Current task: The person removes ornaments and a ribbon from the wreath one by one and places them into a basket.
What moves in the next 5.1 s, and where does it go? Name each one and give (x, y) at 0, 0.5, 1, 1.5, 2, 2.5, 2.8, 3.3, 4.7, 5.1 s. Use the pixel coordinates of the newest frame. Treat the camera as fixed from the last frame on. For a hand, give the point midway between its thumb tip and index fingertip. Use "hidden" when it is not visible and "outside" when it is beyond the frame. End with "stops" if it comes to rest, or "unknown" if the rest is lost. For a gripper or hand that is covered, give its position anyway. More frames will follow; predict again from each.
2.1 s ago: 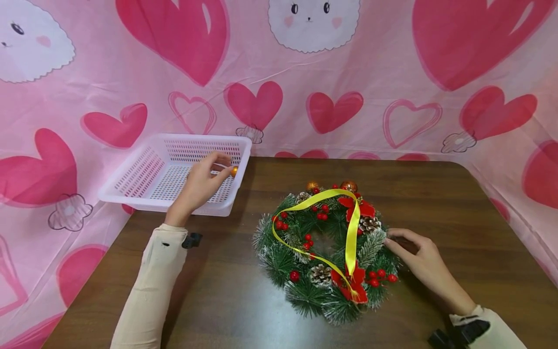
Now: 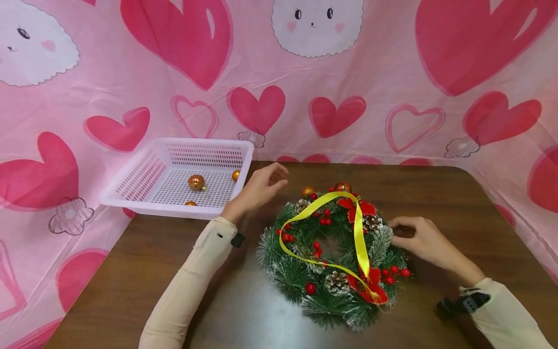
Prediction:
small gold ball ornament: (308, 193) (308, 193) (308, 193) (303, 192) (300, 187) (299, 186) (299, 185) (298, 183) (288, 162) (281, 156)
left hand: (288, 178) (293, 182) (301, 188) (304, 192) (300, 188) (300, 187) (299, 186) (298, 183) (284, 162) (277, 157)

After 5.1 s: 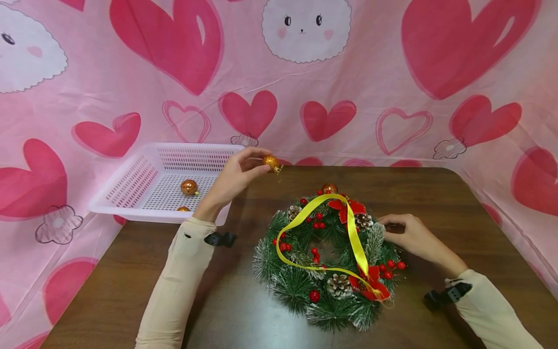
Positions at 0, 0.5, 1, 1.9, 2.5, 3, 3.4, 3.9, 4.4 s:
small gold ball ornament: (271, 162) (260, 154) (251, 151) (234, 148) (220, 149) (214, 152) (207, 196) stops
left hand: (269, 161) (257, 153) (248, 149) (232, 145) (219, 145) (211, 147) (211, 150) (217, 150) (231, 151)

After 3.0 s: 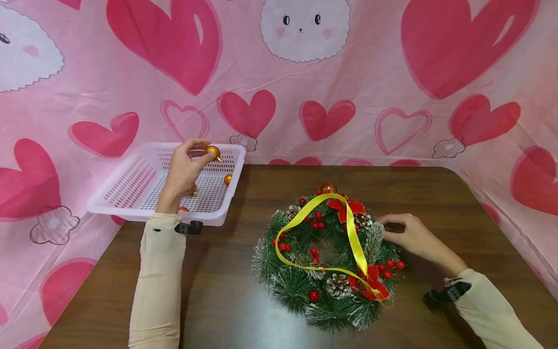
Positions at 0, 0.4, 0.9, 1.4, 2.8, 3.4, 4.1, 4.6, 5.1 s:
small gold ball ornament: (213, 152) (205, 196) stops
shiny copper ball ornament: (328, 190) (328, 190) (328, 190) (328, 190) (328, 190) (328, 190) (328, 190) (328, 190) (312, 197)
left hand: (210, 147) (210, 150) (215, 150) (230, 151) (301, 182) (306, 178) (306, 181) (306, 184) (310, 188)
right hand: (378, 230) (378, 230) (379, 230) (378, 230) (391, 242) (386, 257) (384, 248) stops

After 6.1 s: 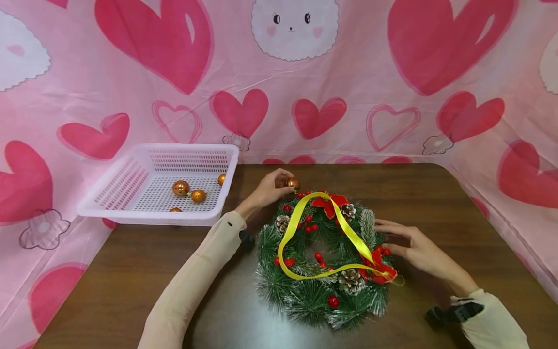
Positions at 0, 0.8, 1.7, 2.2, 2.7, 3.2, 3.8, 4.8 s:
shiny copper ball ornament: (293, 184) (285, 180) (285, 175) (288, 174) (286, 171) (289, 171) (285, 166) (270, 157)
left hand: (294, 184) (292, 181) (293, 180) (294, 180) (292, 177) (290, 180) (286, 175) (272, 159)

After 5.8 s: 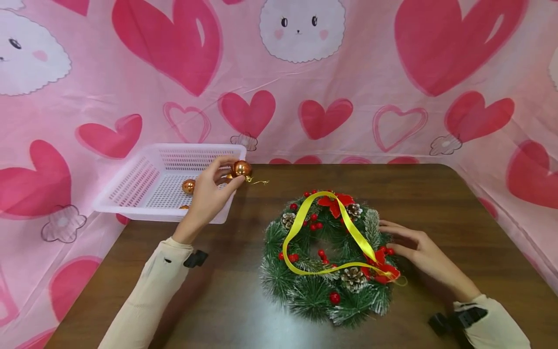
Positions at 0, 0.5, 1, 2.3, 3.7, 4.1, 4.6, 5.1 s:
shiny copper ball ornament: (242, 170) (216, 184) (192, 188) (179, 192) (214, 207) stops
left hand: (240, 169) (213, 183) (188, 188) (176, 193) (178, 193) (186, 192) (211, 198) (244, 208)
right hand: (385, 239) (385, 239) (385, 239) (385, 239) (384, 238) (385, 233) (391, 220) (372, 213)

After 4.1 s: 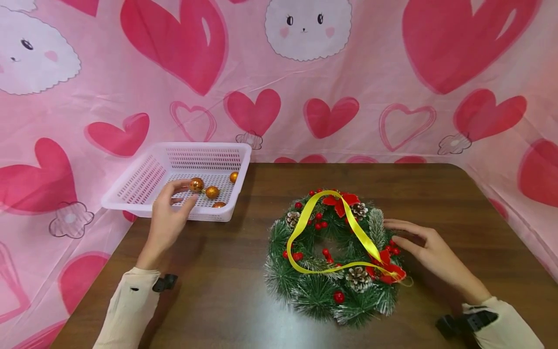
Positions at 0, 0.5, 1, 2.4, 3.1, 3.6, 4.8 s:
left hand: (191, 189) (215, 196) (248, 205) (337, 272) (330, 275) (328, 277) (308, 270)
right hand: (391, 233) (397, 220) (378, 212) (359, 225) (355, 234) (356, 240) (358, 228)

